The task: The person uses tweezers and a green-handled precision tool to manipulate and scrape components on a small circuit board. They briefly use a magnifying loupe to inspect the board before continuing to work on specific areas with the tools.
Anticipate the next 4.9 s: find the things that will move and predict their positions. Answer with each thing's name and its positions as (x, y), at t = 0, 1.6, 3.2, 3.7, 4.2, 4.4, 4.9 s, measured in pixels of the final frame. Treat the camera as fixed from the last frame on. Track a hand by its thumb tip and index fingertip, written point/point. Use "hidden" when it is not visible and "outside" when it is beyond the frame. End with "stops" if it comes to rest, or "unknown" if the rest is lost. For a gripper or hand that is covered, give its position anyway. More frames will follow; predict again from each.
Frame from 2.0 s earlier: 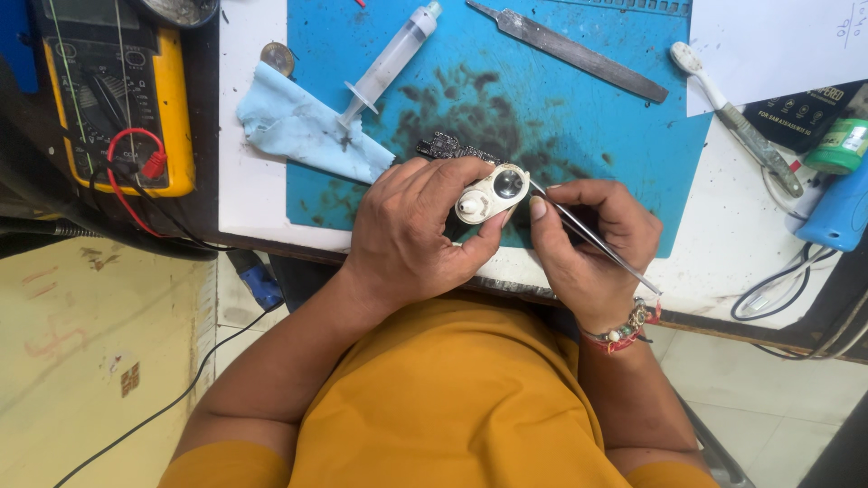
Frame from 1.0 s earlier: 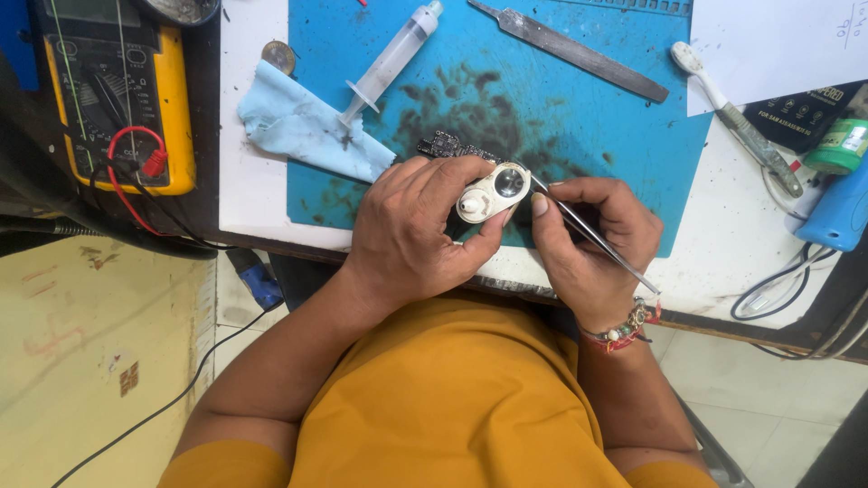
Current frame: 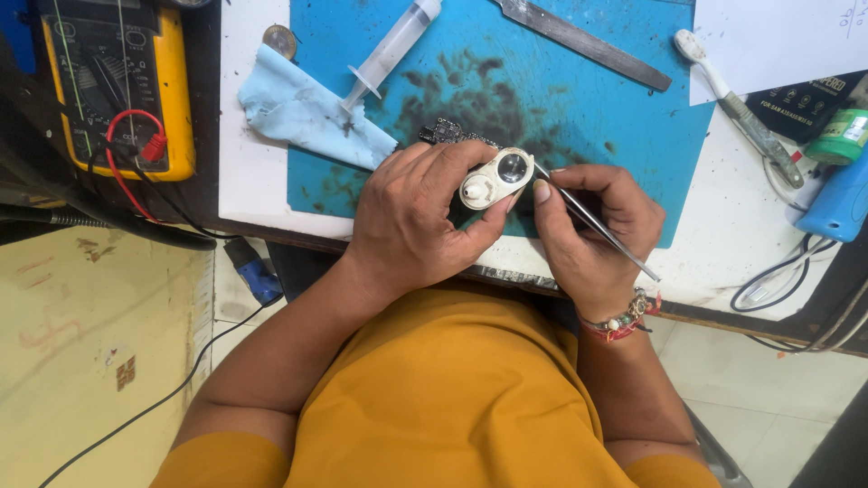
white magnifying loupe: (496, 179) (476, 57) stops
metal tweezers: (597, 224) (593, 235) (620, 191) (611, 185) (617, 187) (610, 191) (607, 193)
small black circuit board: (465, 136) (465, 136) (465, 136) (474, 136) (479, 122) stops
left hand: (509, 198)/(490, 155) (495, 223)/(503, 214) unknown
right hand: (544, 184)/(562, 177) (542, 226)/(573, 200) (579, 174)/(591, 163) (570, 168)/(590, 143) (565, 166)/(575, 153) (563, 166)/(572, 156) (562, 168)/(570, 159)

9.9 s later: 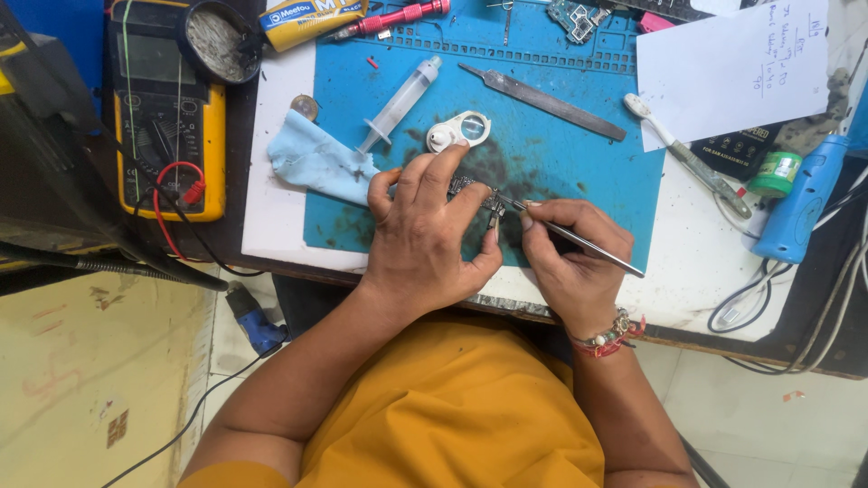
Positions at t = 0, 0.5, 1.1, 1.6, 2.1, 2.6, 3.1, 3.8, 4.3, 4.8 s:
small black circuit board: (461, 186) (461, 187) (465, 192) (465, 167) (473, 168) (478, 172) stops

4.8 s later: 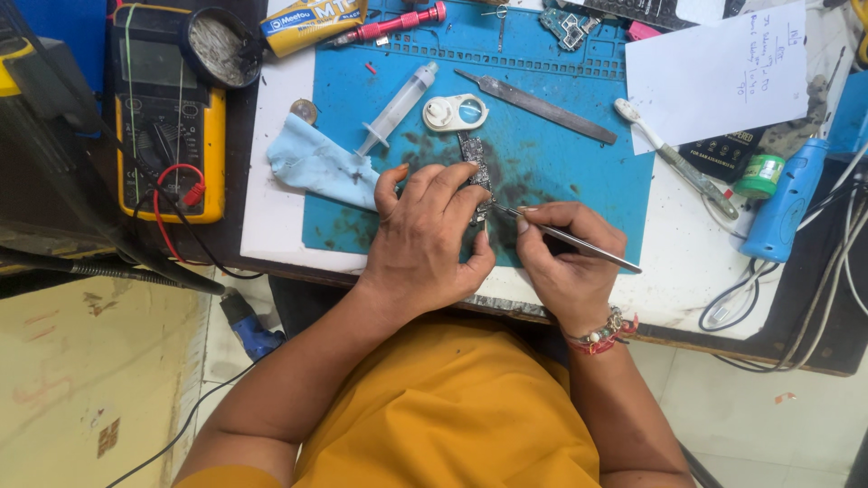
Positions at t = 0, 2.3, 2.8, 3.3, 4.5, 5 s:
metal tweezers: (566, 237) (623, 184) stops
small black circuit board: (477, 169) (488, 189) (504, 187) stops
green-handled corded precision tool: hidden hidden (846, 218) (552, 247) (544, 243) (546, 244)
left hand: (482, 240)/(482, 195) (471, 230)/(472, 186) (466, 221)/(459, 188) stops

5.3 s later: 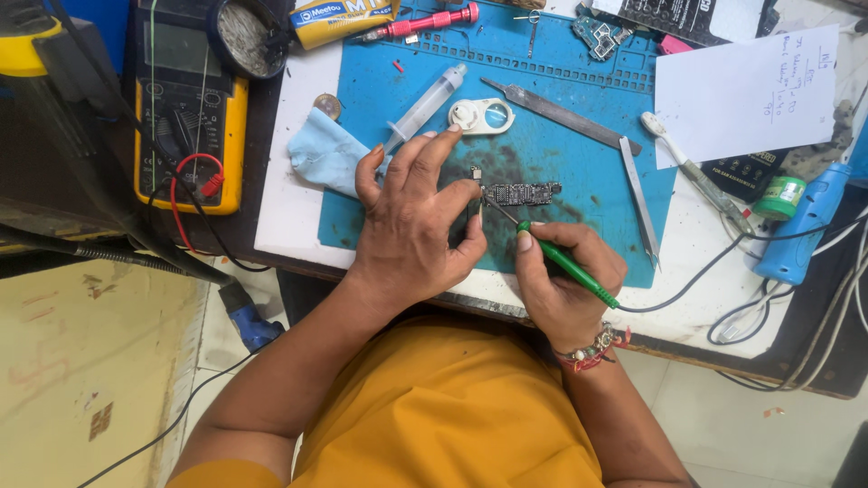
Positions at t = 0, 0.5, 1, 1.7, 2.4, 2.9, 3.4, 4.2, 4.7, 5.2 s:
right hand: (528, 232)/(539, 229) (529, 232)/(540, 230) (529, 231)/(540, 227) (528, 231)/(538, 227) (534, 235)/(548, 233) (530, 241)/(544, 243) stops

